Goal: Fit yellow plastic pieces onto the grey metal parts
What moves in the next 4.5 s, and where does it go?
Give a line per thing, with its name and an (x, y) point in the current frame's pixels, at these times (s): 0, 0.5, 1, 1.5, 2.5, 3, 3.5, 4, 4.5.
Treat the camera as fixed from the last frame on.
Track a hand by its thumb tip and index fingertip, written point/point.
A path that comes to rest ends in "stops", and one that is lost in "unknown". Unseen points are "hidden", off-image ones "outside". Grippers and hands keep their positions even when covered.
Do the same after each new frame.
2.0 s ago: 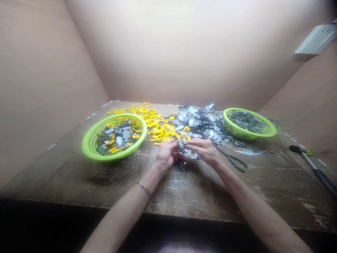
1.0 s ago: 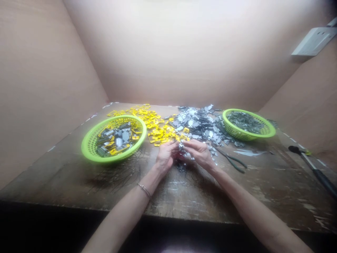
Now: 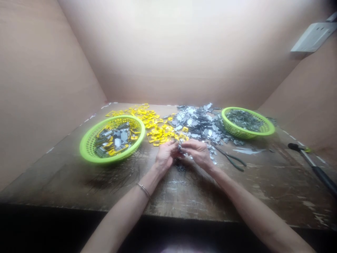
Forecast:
grey metal part: (180, 147) (180, 147) (180, 147) (179, 148) (163, 144) (165, 145) (166, 146) (178, 146) (178, 146)
left hand: (179, 143)/(180, 145) (180, 144)/(181, 144) (180, 145)/(183, 144) (184, 149)/(183, 149) (166, 141)/(165, 141) (168, 143)/(167, 142) (169, 143)/(167, 143) (180, 152)/(181, 151) (177, 149)/(181, 152)
right hand: (184, 149)/(181, 147) (185, 150)/(180, 145) (184, 152)/(181, 142) (179, 154)/(177, 151) (183, 157)/(183, 159) (181, 151)/(181, 154) (181, 160)/(182, 161) (186, 148)/(182, 148) (186, 149)/(182, 151)

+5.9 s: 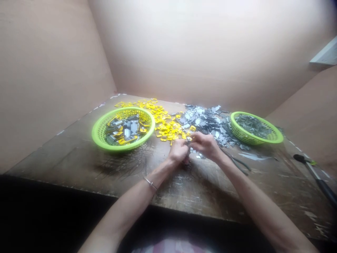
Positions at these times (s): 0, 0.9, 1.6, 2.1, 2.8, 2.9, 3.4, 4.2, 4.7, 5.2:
dark-handled pliers: (237, 162) (237, 162) (237, 162) (237, 162) (237, 162) (237, 162) (237, 162) (237, 162) (231, 155) (236, 156)
grey metal part: (188, 143) (189, 152) (185, 149) (184, 149) (186, 147) (186, 147) (185, 150) (184, 150) (184, 156) (182, 168)
yellow plastic piece: hidden hidden hidden (196, 123) (189, 144) (189, 144) (188, 145) (184, 155) (189, 149) (187, 161)
left hand: (190, 148)/(192, 150) (194, 144)/(194, 149) (188, 143)/(187, 144) (187, 143)/(186, 144) (189, 143)/(189, 145) (188, 144)/(189, 145) (189, 144)/(189, 146) (188, 142)/(186, 145) (188, 146)/(189, 150) (188, 158)/(188, 162)
right hand: (192, 144)/(190, 141) (191, 146)/(192, 145) (197, 132)/(191, 131) (196, 129)/(196, 131) (192, 144)/(186, 140) (192, 144)/(185, 140) (189, 148)/(185, 151) (188, 149)/(184, 151) (230, 158)/(231, 154) (234, 162)/(240, 165)

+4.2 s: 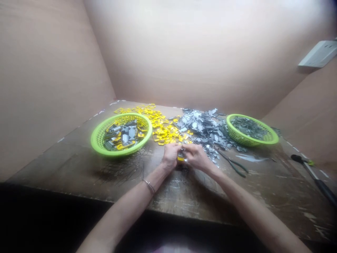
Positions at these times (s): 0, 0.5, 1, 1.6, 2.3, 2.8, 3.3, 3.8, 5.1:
dark-handled pliers: (233, 163) (228, 157) (232, 159) (221, 163) (205, 167) (199, 157) (199, 138) (203, 139) (200, 143)
grey metal part: (181, 154) (179, 159) (177, 172) (180, 170) (178, 165) (175, 156) (181, 136) (193, 144) (181, 149)
yellow plastic piece: (181, 159) (184, 152) (182, 164) (184, 165) (176, 170) (173, 160) (183, 141) (195, 143) (182, 147)
left hand: (184, 146)/(182, 148) (182, 149)/(184, 153) (183, 162)/(183, 165) (187, 162)/(187, 166) (186, 159)/(187, 154) (183, 150)/(185, 146) (181, 129)/(180, 130) (194, 146)/(193, 145) (185, 153)/(184, 152)
right hand: (184, 153)/(181, 154) (228, 161)/(228, 157) (230, 165)/(237, 168) (221, 171)/(217, 171) (207, 181)/(202, 169) (200, 167)/(195, 164) (193, 145)/(192, 144) (196, 147)/(195, 145) (198, 157)/(194, 151)

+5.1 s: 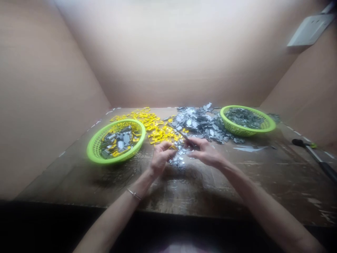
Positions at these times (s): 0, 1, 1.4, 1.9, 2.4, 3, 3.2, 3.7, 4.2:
dark-handled pliers: (187, 141) (186, 156) (186, 157) (215, 143) (200, 157) (191, 158) (189, 158) (183, 161) (188, 156)
yellow and grey assembled piece: hidden hidden hidden hidden (172, 150) (172, 150) (172, 151) (169, 157) (167, 151)
left hand: (177, 152)/(176, 151) (177, 155)/(174, 157) (176, 155)/(173, 157) (159, 144)/(158, 136) (174, 155)/(172, 148) (175, 154)/(173, 146) (176, 155)/(176, 148) (174, 155)/(171, 154) (170, 155)/(168, 148)
right hand: (189, 155)/(185, 149) (191, 165)/(188, 165) (190, 165)/(189, 166) (213, 148)/(215, 149) (204, 166)/(196, 157) (194, 167)/(189, 163) (190, 166)/(189, 166) (185, 169)/(184, 169) (190, 166)/(191, 165)

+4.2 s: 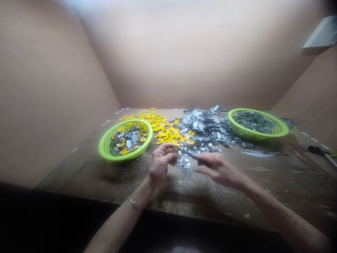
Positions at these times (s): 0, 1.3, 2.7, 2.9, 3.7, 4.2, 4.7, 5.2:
dark-handled pliers: (195, 157) (190, 161) (187, 164) (187, 161) (194, 161) (193, 166) (191, 169) (189, 162)
yellow and grey assembled piece: (174, 151) (180, 166) (178, 168) (179, 167) (175, 157) (176, 161) (176, 164) (176, 158)
left hand: (177, 156)/(176, 149) (185, 168)/(182, 164) (182, 169)/(182, 164) (182, 167)/(182, 164) (180, 161)/(177, 160) (182, 166)/(181, 160) (183, 169)/(178, 171) (182, 164)/(179, 157)
right hand: (197, 168)/(197, 167) (189, 168)/(184, 168) (190, 173)/(178, 164) (189, 169)/(180, 164) (205, 176)/(192, 167) (204, 175)/(193, 172) (202, 176)/(194, 178) (201, 170)/(191, 168)

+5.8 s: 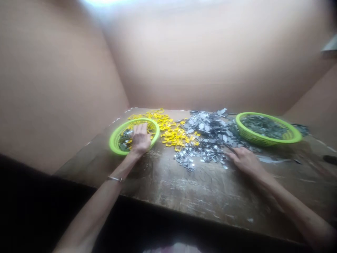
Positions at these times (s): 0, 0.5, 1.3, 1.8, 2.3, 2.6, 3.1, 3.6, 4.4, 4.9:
dark-handled pliers: (231, 150) (236, 151) (242, 156) stops
grey metal part: hidden hidden hidden (195, 145) (197, 152) (196, 153) (194, 147) (184, 145) (190, 151) (191, 150)
left hand: (152, 134)/(152, 127) (203, 158)/(205, 161) (190, 144)/(194, 147) (196, 152)/(195, 152) (197, 154)/(198, 155) (197, 153)/(198, 153) (198, 150)/(197, 145) (188, 144)/(185, 142) (196, 152)/(192, 147) (193, 149)/(189, 144)
right hand: (229, 153)/(231, 155) (234, 154)/(241, 155) (209, 141)/(210, 145) (199, 143)/(199, 147) (197, 144)/(199, 151) (197, 144)/(198, 150) (200, 142)/(201, 147) (206, 153)/(207, 152) (198, 155)/(198, 158) (198, 155)/(195, 156)

